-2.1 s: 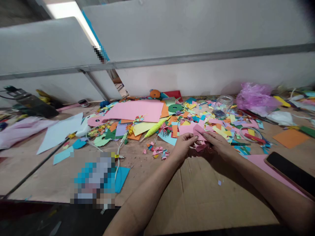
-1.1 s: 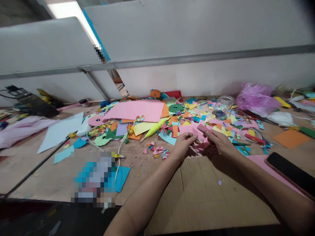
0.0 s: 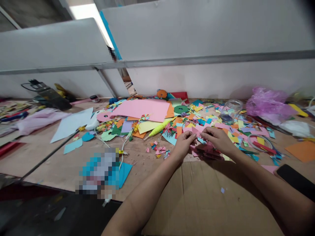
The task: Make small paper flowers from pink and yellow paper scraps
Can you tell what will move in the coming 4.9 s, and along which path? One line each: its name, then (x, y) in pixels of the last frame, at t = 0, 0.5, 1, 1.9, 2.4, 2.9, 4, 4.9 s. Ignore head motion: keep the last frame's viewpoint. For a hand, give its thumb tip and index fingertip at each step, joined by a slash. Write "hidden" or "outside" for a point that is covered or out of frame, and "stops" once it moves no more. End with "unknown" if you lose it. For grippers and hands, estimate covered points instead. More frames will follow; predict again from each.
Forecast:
left hand: (198, 134)/(195, 139) (199, 135)/(195, 140) (201, 137)/(200, 144) (202, 138)/(201, 144) (202, 139)/(200, 142) (201, 138)/(198, 141) (201, 137)/(200, 143) (201, 137)/(198, 143)
right hand: (201, 134)/(205, 140) (200, 137)/(200, 137) (202, 135)/(203, 136) (202, 135)/(206, 138) (202, 134)/(205, 138) (201, 136)/(204, 140) (202, 138)/(203, 137) (202, 136)/(203, 134)

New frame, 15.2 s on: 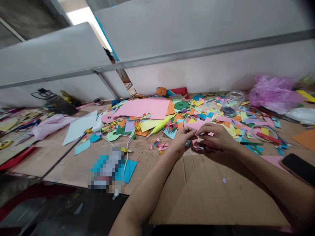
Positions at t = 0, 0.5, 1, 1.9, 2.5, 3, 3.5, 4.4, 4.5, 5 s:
right hand: (200, 135)/(197, 135) (198, 134)/(198, 136) (198, 133)/(202, 134) (199, 130)/(203, 134) (200, 130)/(202, 134) (201, 130)/(201, 132) (200, 132)/(201, 134) (202, 129)/(203, 131) stops

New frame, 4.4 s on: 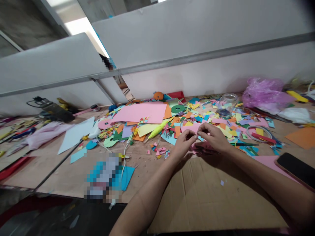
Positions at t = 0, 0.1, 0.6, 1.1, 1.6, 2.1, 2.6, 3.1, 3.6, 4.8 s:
small folded pink paper piece: (197, 134) (196, 134) (195, 134) (196, 135) (195, 134) (197, 132) (195, 132) (196, 133) (196, 133) (189, 131)
left hand: (199, 135)/(197, 137) (199, 135)/(196, 137) (199, 134)/(194, 136) (199, 135)/(196, 138) (195, 133)/(193, 137) (197, 134)/(197, 132) (195, 133)/(194, 135) (198, 132)/(195, 135) (197, 133)/(195, 137) (191, 129)/(188, 130)
right hand: (198, 132)/(199, 134) (198, 132)/(199, 134) (197, 132)/(198, 134) (197, 133)/(199, 137) (195, 133)/(198, 137) (197, 133)/(203, 136) (197, 131)/(197, 133) (198, 132)/(199, 134) (198, 132)/(200, 135) (205, 150)/(210, 148)

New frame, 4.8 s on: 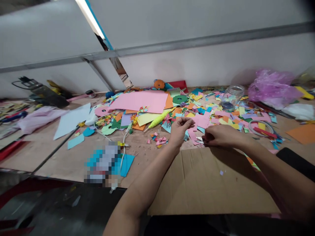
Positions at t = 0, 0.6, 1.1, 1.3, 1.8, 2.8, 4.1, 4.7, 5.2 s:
small folded pink paper piece: (192, 121) (195, 121) (195, 122) (197, 123) stops
small dark thread snips: (203, 139) (205, 129) (209, 113) (203, 118) (208, 116) (203, 121) (203, 122) (204, 123) (200, 133)
left hand: (194, 119)/(191, 120) (197, 121)/(194, 120) (198, 121)/(194, 123) stops
right hand: (206, 142)/(211, 140) (209, 133)/(216, 133) (207, 120)/(204, 119) (199, 124)/(202, 125) (204, 118)/(202, 122) (204, 122)/(203, 127) (203, 123)/(202, 127) (204, 121)/(203, 126) (201, 127)/(199, 127)

